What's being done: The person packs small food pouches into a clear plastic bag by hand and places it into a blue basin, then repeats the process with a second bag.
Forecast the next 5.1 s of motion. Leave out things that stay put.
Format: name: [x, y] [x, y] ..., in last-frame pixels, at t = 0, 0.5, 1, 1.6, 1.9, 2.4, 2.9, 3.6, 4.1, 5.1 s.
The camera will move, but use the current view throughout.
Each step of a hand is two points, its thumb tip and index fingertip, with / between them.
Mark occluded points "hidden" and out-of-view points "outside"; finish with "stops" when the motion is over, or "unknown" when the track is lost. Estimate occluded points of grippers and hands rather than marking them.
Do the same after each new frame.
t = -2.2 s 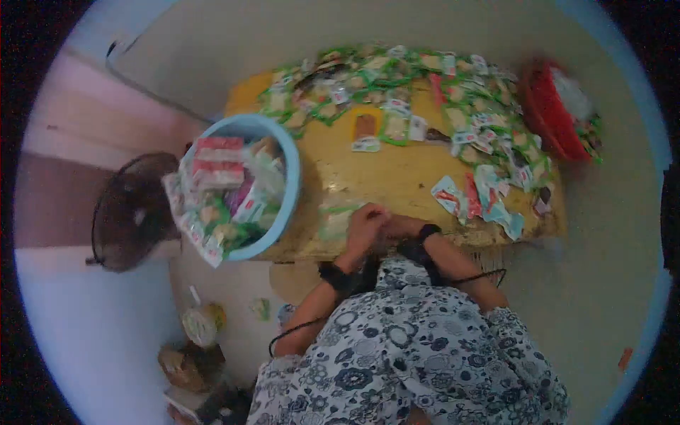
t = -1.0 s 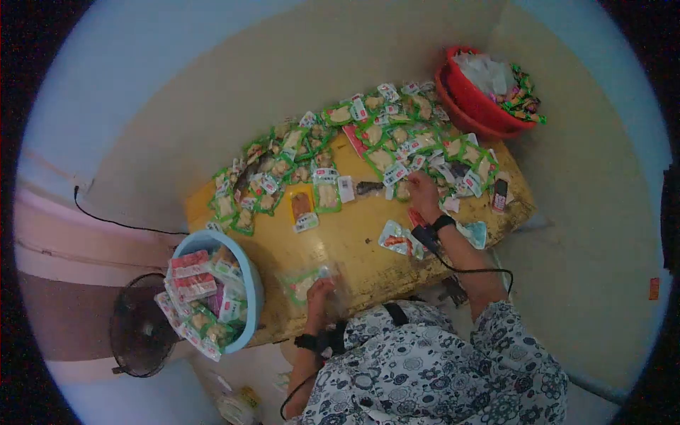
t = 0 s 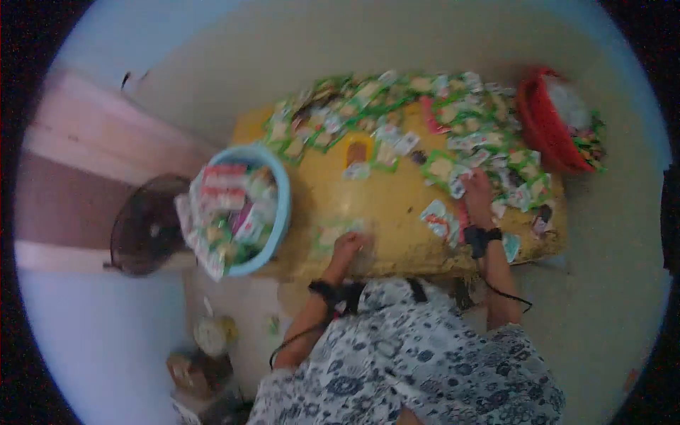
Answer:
green food pouch: [446, 173] [406, 224] [410, 225] [405, 227] [396, 239] [392, 246] [384, 255] [355, 252] [352, 254] [346, 246]
left hand: [367, 239]/[367, 242] [369, 235]/[369, 238] [368, 237]/[366, 240] [365, 240]/[362, 241] [361, 240]/[358, 240] [373, 239]/[369, 238] [376, 244]/[372, 243] [322, 235]/[313, 228] [334, 240]/[322, 231] [330, 238]/[317, 215]
right hand: [463, 176]/[464, 170] [422, 243]/[418, 240] [418, 238]/[429, 217] [416, 236]/[422, 228] [415, 239]/[418, 232] [402, 240]/[404, 232] [388, 243]/[389, 236] [370, 242]/[367, 238] [362, 242]/[359, 238] [367, 229]/[362, 214]

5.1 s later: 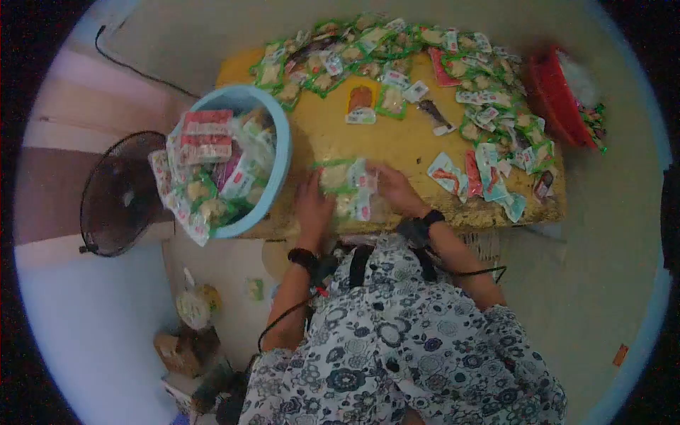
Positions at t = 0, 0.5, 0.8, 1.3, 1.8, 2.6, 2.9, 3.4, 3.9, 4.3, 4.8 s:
green food pouch: [347, 206] [351, 206] [351, 205] [356, 207] [356, 207] [356, 207] [356, 207] [345, 205] [334, 203] [326, 201] [324, 204]
green food pouch: hidden hidden hidden hidden [510, 100] [388, 161] [362, 171] [365, 177] [414, 183] [410, 193] [391, 188]
left hand: [328, 196]/[314, 170] [333, 196]/[322, 168] [329, 202]/[321, 176] [327, 199]/[314, 176] [336, 196]/[328, 177] [375, 169]/[374, 162] [350, 174]/[351, 159] [353, 189]/[355, 172] [355, 193]/[352, 177] [386, 200]/[367, 196] [382, 203]/[363, 199]
right hand: [372, 187]/[366, 170] [422, 161]/[418, 159] [463, 155]/[458, 154] [516, 105]/[519, 94] [499, 114]/[506, 96] [399, 187]/[415, 145] [397, 182]/[399, 158] [394, 177]/[387, 172] [422, 188]/[431, 174] [419, 196]/[423, 184] [401, 186]/[399, 177]

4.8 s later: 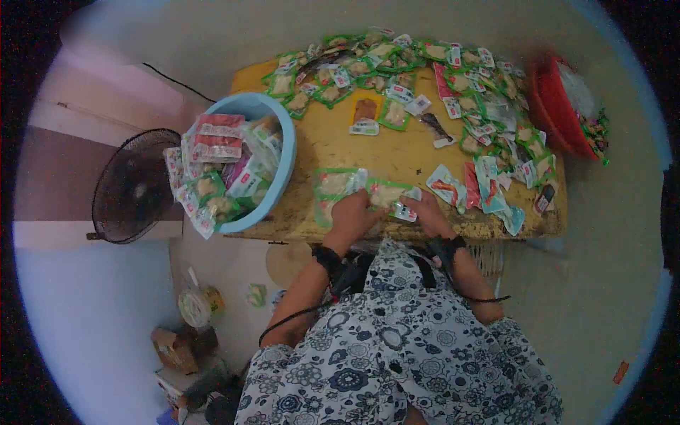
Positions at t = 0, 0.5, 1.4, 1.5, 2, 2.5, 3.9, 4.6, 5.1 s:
green food pouch: [393, 199] [373, 190] [343, 177] [339, 174] [345, 172] [347, 174] [337, 173] [334, 174] [332, 175]
green food pouch: hidden hidden hidden hidden [539, 170] [539, 170] [407, 180] [378, 205] [348, 199]
left hand: [384, 212]/[365, 208] [376, 203]/[369, 200] [364, 202]/[359, 198] [367, 199]/[362, 193] [364, 199]/[359, 200] [359, 203]/[353, 204] [364, 202]/[357, 205] [370, 200]/[365, 201] [373, 201]/[366, 200]
right hand: [403, 197]/[401, 189] [383, 194]/[380, 190] [359, 182]/[358, 170] [362, 180]/[361, 172] [423, 173]/[420, 167] [535, 191]/[531, 188] [425, 179]/[425, 174] [382, 206]/[378, 198] [368, 199]/[364, 193]

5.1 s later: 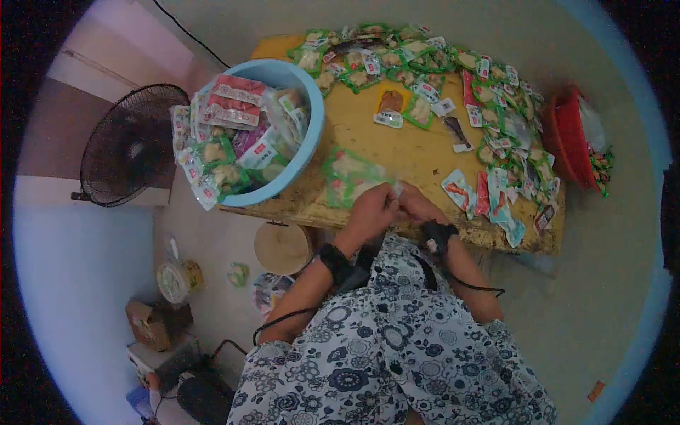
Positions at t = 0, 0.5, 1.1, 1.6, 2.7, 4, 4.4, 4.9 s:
clear plastic bag with pouches: [353, 180] [358, 184] [360, 179] [371, 172] [381, 158] [389, 158] stops
green food pouch: [354, 167] [357, 168] [360, 164] [370, 157] [378, 146] [383, 144] [383, 144] [386, 149]
green food pouch: [367, 194] [361, 200] [362, 193] [373, 187] [385, 175] [391, 186] stops
green food pouch: [421, 107] [421, 107] [421, 107] [421, 107] [421, 108] [421, 166] [416, 175] [453, 176]
left hand: [398, 202]/[390, 200] [335, 193]/[325, 184] [351, 193]/[333, 172] [350, 190]/[339, 168] [382, 187]/[385, 162] [391, 151]/[394, 152] [407, 173]/[400, 148] [396, 174]/[388, 163]
right hand: [388, 198]/[384, 190] [387, 200]/[392, 201] [389, 181]/[387, 188] [399, 163]/[407, 168] [434, 109]/[438, 95] [443, 170]/[452, 168] [458, 175]/[453, 164] [471, 185]/[477, 176]

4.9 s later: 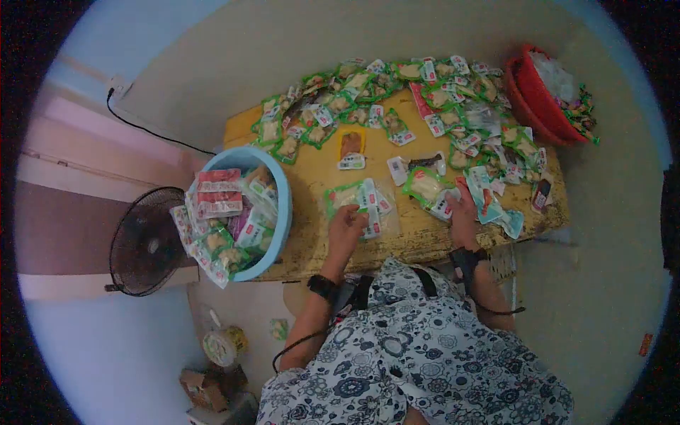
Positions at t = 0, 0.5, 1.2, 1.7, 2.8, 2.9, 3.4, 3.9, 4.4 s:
green food pouch: [362, 224] [344, 228] [342, 228] [340, 230] [331, 228] [329, 225] hidden hidden hidden
green food pouch: [430, 192] [412, 208] [421, 202] [360, 200] [348, 198] [347, 196] [342, 196] [346, 195] [339, 199]
green food pouch: hidden hidden hidden hidden hidden hidden hidden [526, 138] [536, 148]
left hand: [365, 216]/[358, 207] [393, 219]/[378, 212] [382, 217]/[380, 217] [383, 215]/[379, 214] [371, 217]/[366, 216] [372, 219]/[368, 217] [363, 219]/[360, 215] [363, 221]/[358, 216] [356, 224]/[350, 223]
right hand: [446, 197]/[450, 186] [423, 207]/[423, 200] [436, 204]/[436, 195] [383, 200]/[378, 190] [368, 198]/[364, 193] [368, 197]/[366, 192] [359, 196]/[358, 188] [408, 178]/[405, 176] [525, 157]/[532, 150]

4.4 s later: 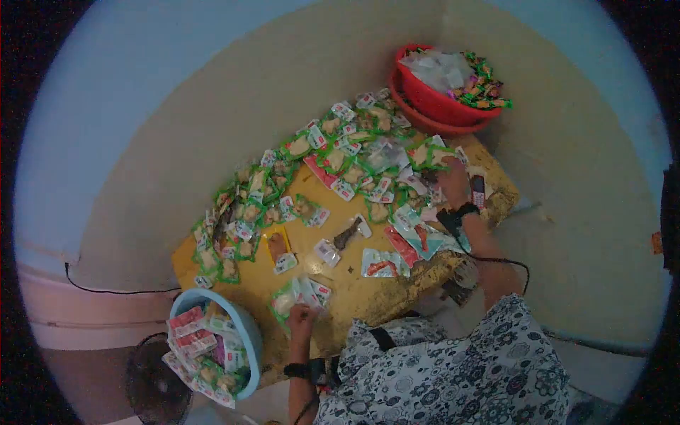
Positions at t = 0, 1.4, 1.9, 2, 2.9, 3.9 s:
green food pouch: hidden [291, 326] [291, 326] [291, 326] [288, 329] [307, 318]
green food pouch: [446, 158] [337, 324] [333, 334] [337, 329] [322, 295] [288, 306]
left hand: [314, 312]/[309, 314] [314, 323]/[319, 320] [327, 328]/[327, 323] [326, 326]/[326, 321] [321, 300]/[318, 301] [295, 321]/[281, 320]
right hand: [441, 172]/[445, 160] [349, 297]/[347, 296] [349, 323]/[345, 315] [353, 314]/[351, 306] [333, 287]/[330, 281] [318, 306]/[322, 301]

